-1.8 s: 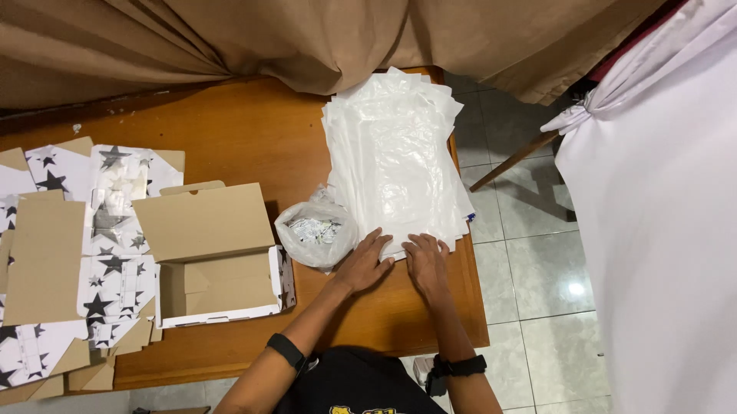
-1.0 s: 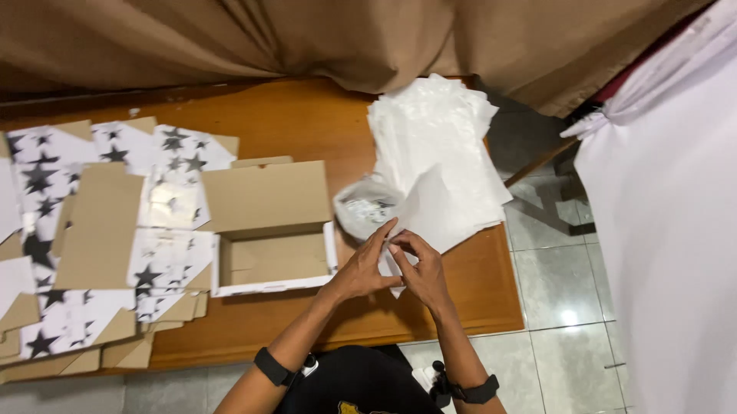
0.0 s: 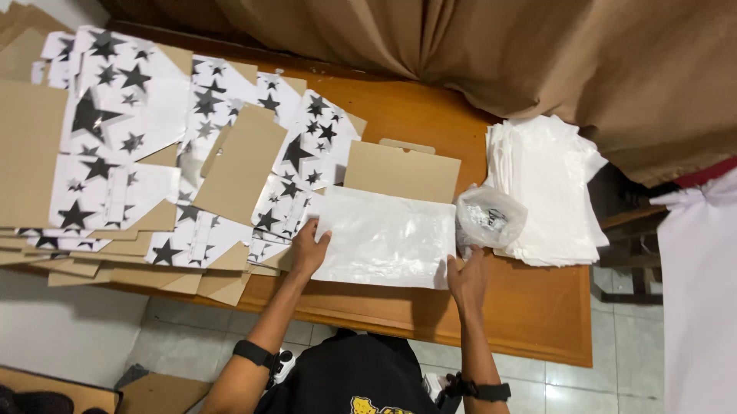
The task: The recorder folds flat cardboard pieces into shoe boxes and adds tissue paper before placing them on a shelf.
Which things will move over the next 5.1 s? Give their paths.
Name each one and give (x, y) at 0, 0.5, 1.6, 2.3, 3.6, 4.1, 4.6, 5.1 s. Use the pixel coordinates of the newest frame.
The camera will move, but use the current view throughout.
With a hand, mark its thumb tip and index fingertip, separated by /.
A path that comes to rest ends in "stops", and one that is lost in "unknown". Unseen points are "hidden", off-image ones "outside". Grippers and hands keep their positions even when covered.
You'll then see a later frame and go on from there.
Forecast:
star-patterned shoe box: (397, 190) (397, 190) (397, 190) (397, 190) (397, 190) (397, 190) (397, 190) (397, 215)
white tissue paper sheet: (383, 238) (387, 248) (386, 241) (389, 255) (389, 244) stops
small silica gel packet: hidden hidden hidden hidden hidden (478, 220) (394, 235) hidden
left hand: (329, 233)/(324, 223) (334, 232)/(328, 228) (358, 249)/(364, 233) (359, 267)/(379, 234) (482, 238)/(483, 230) (473, 220)/(471, 218) (388, 236)/(385, 235) (346, 229)/(337, 213)
right hand: (450, 256)/(470, 246) (454, 259)/(460, 257) (415, 257)/(404, 237) (408, 268)/(405, 243) (494, 236)/(495, 231) (485, 224)/(489, 218) (402, 238)/(401, 229) (429, 241)/(434, 229)

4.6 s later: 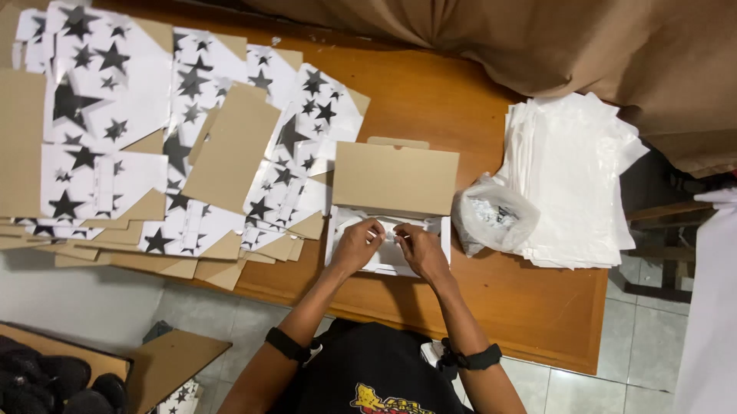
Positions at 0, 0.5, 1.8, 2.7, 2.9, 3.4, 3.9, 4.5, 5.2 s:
star-patterned shoe box: (391, 209) (394, 211) (388, 233) (390, 234) (392, 234) (391, 234) (391, 233) (391, 234) (398, 237)
left hand: (383, 235)/(381, 234) (341, 224)/(332, 207) (331, 203)/(324, 200) (363, 262)/(374, 247) (364, 258)/(376, 245) (365, 261)/(374, 249) (365, 264)/(372, 252) (366, 263)/(374, 255) (363, 250)/(375, 248)
right hand: (397, 239)/(398, 228) (429, 240)/(435, 227) (471, 224)/(476, 221) (400, 272)/(402, 251) (405, 267)/(402, 250) (401, 270)/(402, 253) (396, 273)/(400, 257) (392, 276)/(390, 259) (388, 272)/(392, 264)

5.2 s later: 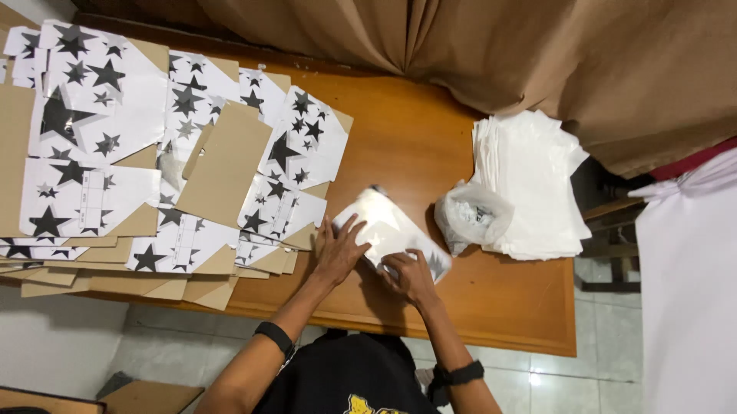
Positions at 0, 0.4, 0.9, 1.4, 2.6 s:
star-patterned shoe box: (390, 236) (392, 244) (367, 242) (172, 371) hidden
left hand: (357, 250)/(369, 247) (364, 269)/(354, 247) (351, 291)/(327, 248) outside unknown
right hand: (382, 270)/(386, 262) (405, 277)/(427, 259) (385, 287)/(413, 235) (261, 400)/(258, 341) unknown

